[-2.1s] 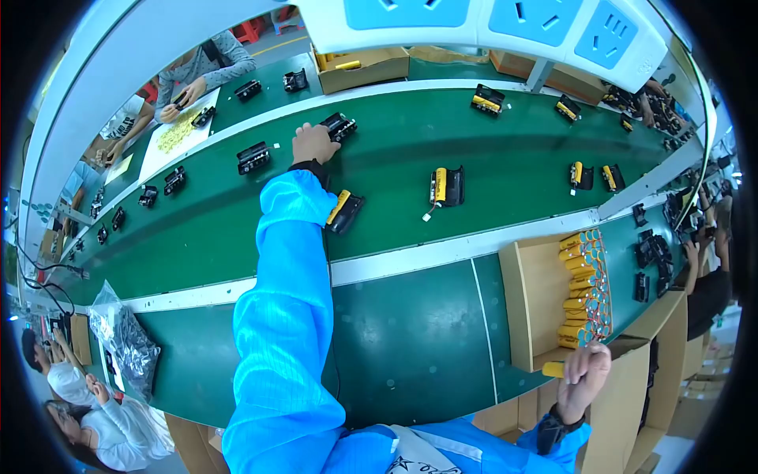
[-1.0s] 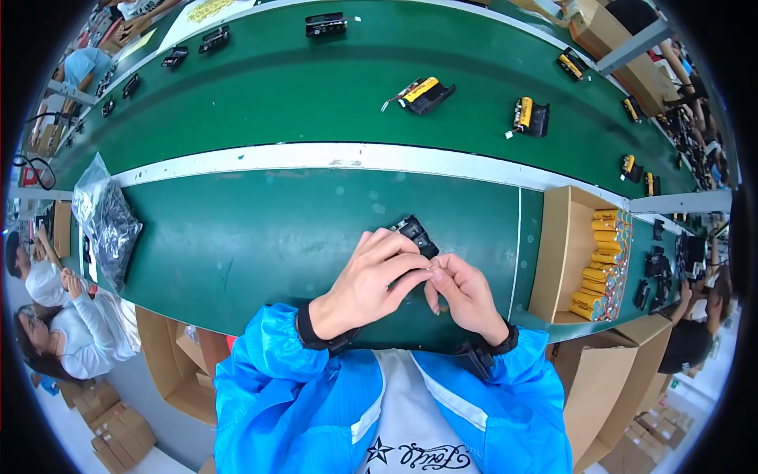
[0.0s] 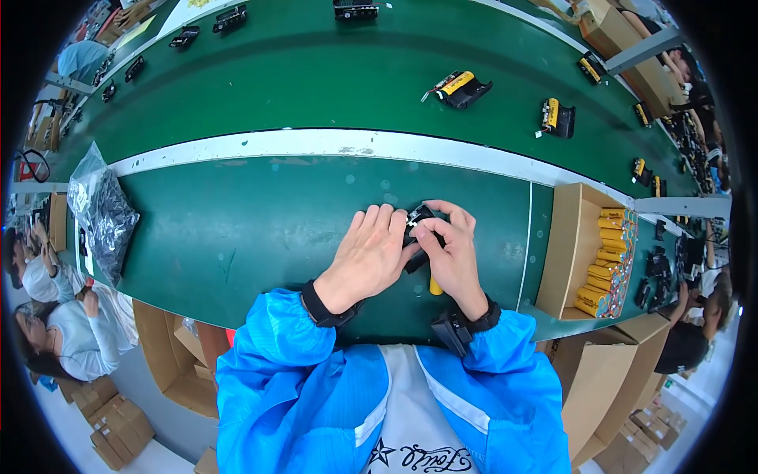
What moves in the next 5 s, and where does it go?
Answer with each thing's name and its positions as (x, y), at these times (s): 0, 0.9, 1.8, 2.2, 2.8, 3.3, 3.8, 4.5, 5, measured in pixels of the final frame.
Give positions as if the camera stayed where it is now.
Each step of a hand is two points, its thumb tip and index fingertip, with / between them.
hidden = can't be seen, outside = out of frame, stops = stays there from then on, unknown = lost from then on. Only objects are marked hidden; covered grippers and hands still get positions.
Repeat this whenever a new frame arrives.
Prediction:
black plastic housing: (419, 229) (411, 225) (411, 216) (407, 220) (414, 223) (414, 218) (405, 200) (388, 199) (385, 191)
yellow battery with wires: (436, 284) (428, 280) (425, 277) (423, 276) (420, 260) (444, 218) (409, 208) (392, 201) (383, 197)
left hand: (409, 248)/(404, 219) (402, 244)/(396, 215) (402, 242)/(395, 217) (396, 241)/(394, 219) (403, 244)/(392, 213) (410, 239)/(391, 212) (398, 234)/(383, 204) (365, 238)/(378, 214) (354, 234)/(368, 209)
right hand: (419, 234)/(415, 234) (408, 232)/(403, 234) (409, 231)/(405, 233) (412, 229)/(408, 235) (431, 261)/(434, 248) (446, 242)/(449, 216) (408, 236)/(411, 213) (384, 232)/(391, 201) (375, 234)/(375, 201)

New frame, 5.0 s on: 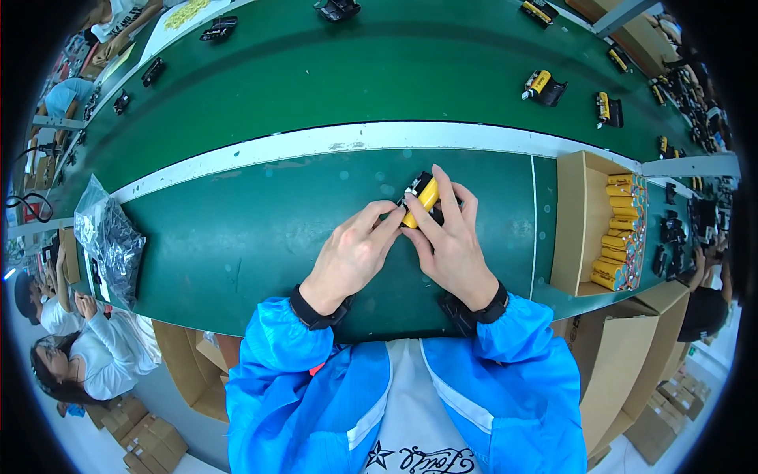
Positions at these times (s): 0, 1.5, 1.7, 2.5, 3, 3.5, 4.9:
black plastic housing: (422, 194) (465, 202) (464, 192) (420, 61) stops
yellow battery with wires: (422, 204) (460, 187) (463, 177) (413, 55) stops
black plastic housing: (338, 8) (338, 8) (338, 8) (391, 5) (406, 79) (420, 196) (409, 188)
yellow battery with wires: hidden hidden hidden (581, 300) (508, 251) (454, 266) (419, 242)
left hand: (389, 235)/(401, 209) (414, 208)/(408, 184) (427, 192)/(418, 170) (380, 18)/(377, 9) (400, 141)/(395, 128) (410, 206)/(403, 167) (396, 204)/(388, 171)
right hand: (410, 232)/(408, 200) (613, 201)/(618, 185) (639, 208)/(643, 199) (626, 275)/(623, 267) (532, 222)/(523, 219) (459, 221)/(449, 224) (401, 189)/(400, 186)

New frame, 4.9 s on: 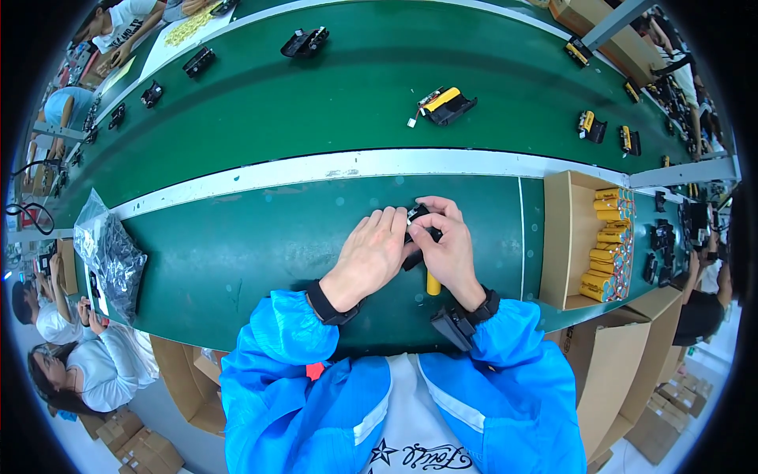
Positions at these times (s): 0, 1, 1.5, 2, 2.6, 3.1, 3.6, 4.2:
black plastic housing: (419, 229) (409, 235) (403, 216) (381, 228) (371, 221) (359, 224) (374, 220) (343, 126)
yellow battery with wires: (434, 282) (448, 228) (405, 234) (387, 233) (375, 225) (367, 217) (375, 207) (336, 117)
left hand: (410, 246)/(403, 212) (416, 239)/(395, 220) (409, 236)/(394, 215) (377, 256)/(385, 232) (359, 253)/(369, 236) (378, 231)/(366, 216) (362, 234)/(350, 215) (336, 140)/(321, 133)
right hand: (414, 230)/(413, 227) (457, 236)/(453, 213) (416, 250)/(418, 228) (395, 246)/(399, 223) (383, 245)/(387, 210) (370, 244)/(379, 205) (386, 250)/(396, 215) (596, 206)/(596, 202)

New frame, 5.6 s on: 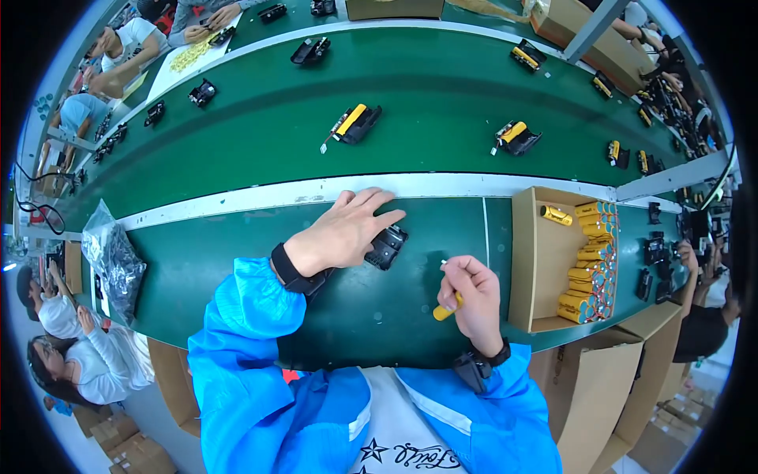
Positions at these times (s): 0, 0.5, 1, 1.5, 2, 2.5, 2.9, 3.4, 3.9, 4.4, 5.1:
black plastic housing: (386, 245) (394, 250) (392, 242) (390, 240) (387, 240) (383, 243) (385, 253) (376, 240) (355, 242) (343, 241) (347, 241)
yellow battery with wires: (447, 308) (401, 304) (381, 291) (386, 293) (391, 286) (385, 279) (418, 248) (376, 249) (356, 248) (339, 244) (348, 231)
left hand: (378, 237)/(392, 216) (387, 257)/(378, 223) (388, 256)/(377, 230) (389, 256)/(377, 231) (390, 257)/(379, 237) (390, 259)/(375, 239) (396, 268)/(378, 251) (388, 265)/(372, 246) (357, 285)/(361, 255) (342, 276)/(353, 253) (367, 254)/(357, 237)
right hand: (454, 265)/(444, 268) (411, 260)/(405, 265) (397, 241)/(399, 239) (394, 242)/(395, 240) (400, 242)/(397, 242) (411, 285)/(414, 271) (439, 263)/(440, 239) (397, 274)/(400, 249) (376, 272)/(375, 244) (364, 269)/(369, 238) (356, 271)/(363, 232)

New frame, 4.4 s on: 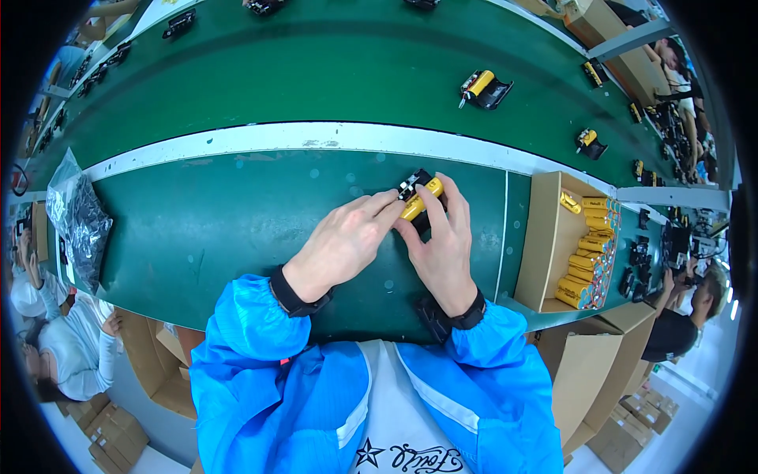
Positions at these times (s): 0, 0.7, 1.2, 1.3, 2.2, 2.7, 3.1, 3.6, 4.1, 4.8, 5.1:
black plastic housing: (417, 194) (429, 193) (453, 186) (442, 133) (426, 65) stops
yellow battery with wires: (422, 199) (438, 184) (446, 172) (432, 120) (419, 59) stops
black plastic housing: (422, 2) (422, 2) (422, 2) (422, 2) (435, 4) (332, 200) (327, 212) (327, 212) (325, 210) (326, 200) (323, 197)
yellow battery with wires: (570, 203) (570, 203) (565, 203) (557, 209) (519, 301) hidden hidden hidden (340, 262) stops
left hand: (382, 225)/(399, 203) (407, 204)/(395, 184) (411, 190)/(395, 166) (409, 149)/(387, 134) (408, 8)/(405, 10) (353, 231)/(347, 225) (384, 273)/(387, 265) (352, 248)/(350, 227) (339, 227)/(324, 187) (331, 221)/(320, 187) (327, 220)/(319, 188)
right hand: (405, 220)/(420, 189) (396, 221)/(416, 182) (570, 210)/(571, 199) (563, 207)/(565, 196) (523, 281)/(513, 273) (429, 242)/(409, 255) (387, 283)/(375, 306) (367, 257)/(363, 258) (350, 216)/(348, 217) (338, 209)/(332, 210) (333, 206)/(328, 207)

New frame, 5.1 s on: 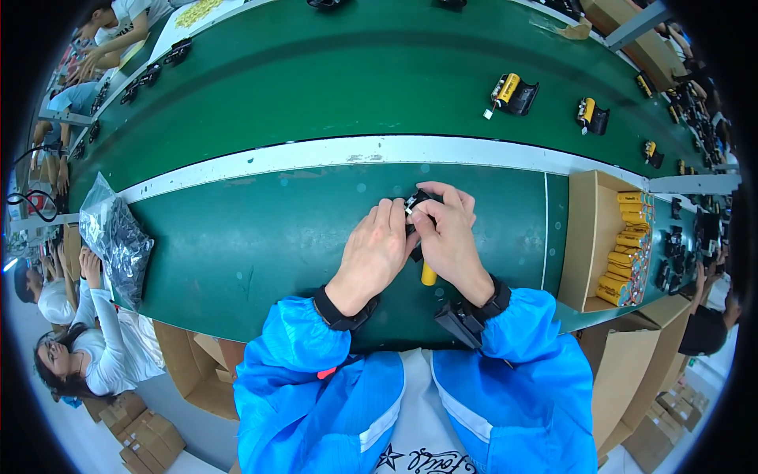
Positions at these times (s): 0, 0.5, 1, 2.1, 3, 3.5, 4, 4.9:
black plastic housing: (420, 213) (423, 220) (426, 215) (411, 214) (404, 213) (386, 206) (374, 180) (400, 118)
yellow battery with wires: (429, 273) (430, 265) (471, 210) (428, 217) (411, 215) (395, 197) (367, 167) (395, 111)
black plastic housing: (326, 2) (326, 2) (326, 2) (326, 2) (326, 2) (326, 2) (326, 2) outside
yellow battery with wires: hidden hidden hidden hidden hidden hidden (629, 196) (624, 321)
left hand: (409, 233)/(401, 203) (411, 233)/(396, 205) (422, 230)/(400, 204) (392, 249)/(396, 223) (376, 245)/(382, 220) (392, 219)/(377, 202) (384, 185)/(372, 169) (383, 15)/(388, 2)
right hand: (416, 220)/(410, 221) (430, 238)/(446, 212) (469, 228)/(464, 209) (408, 241)/(407, 208) (397, 242)/(404, 199) (392, 242)/(408, 194) (623, 208)/(633, 213) (687, 316)/(675, 310)

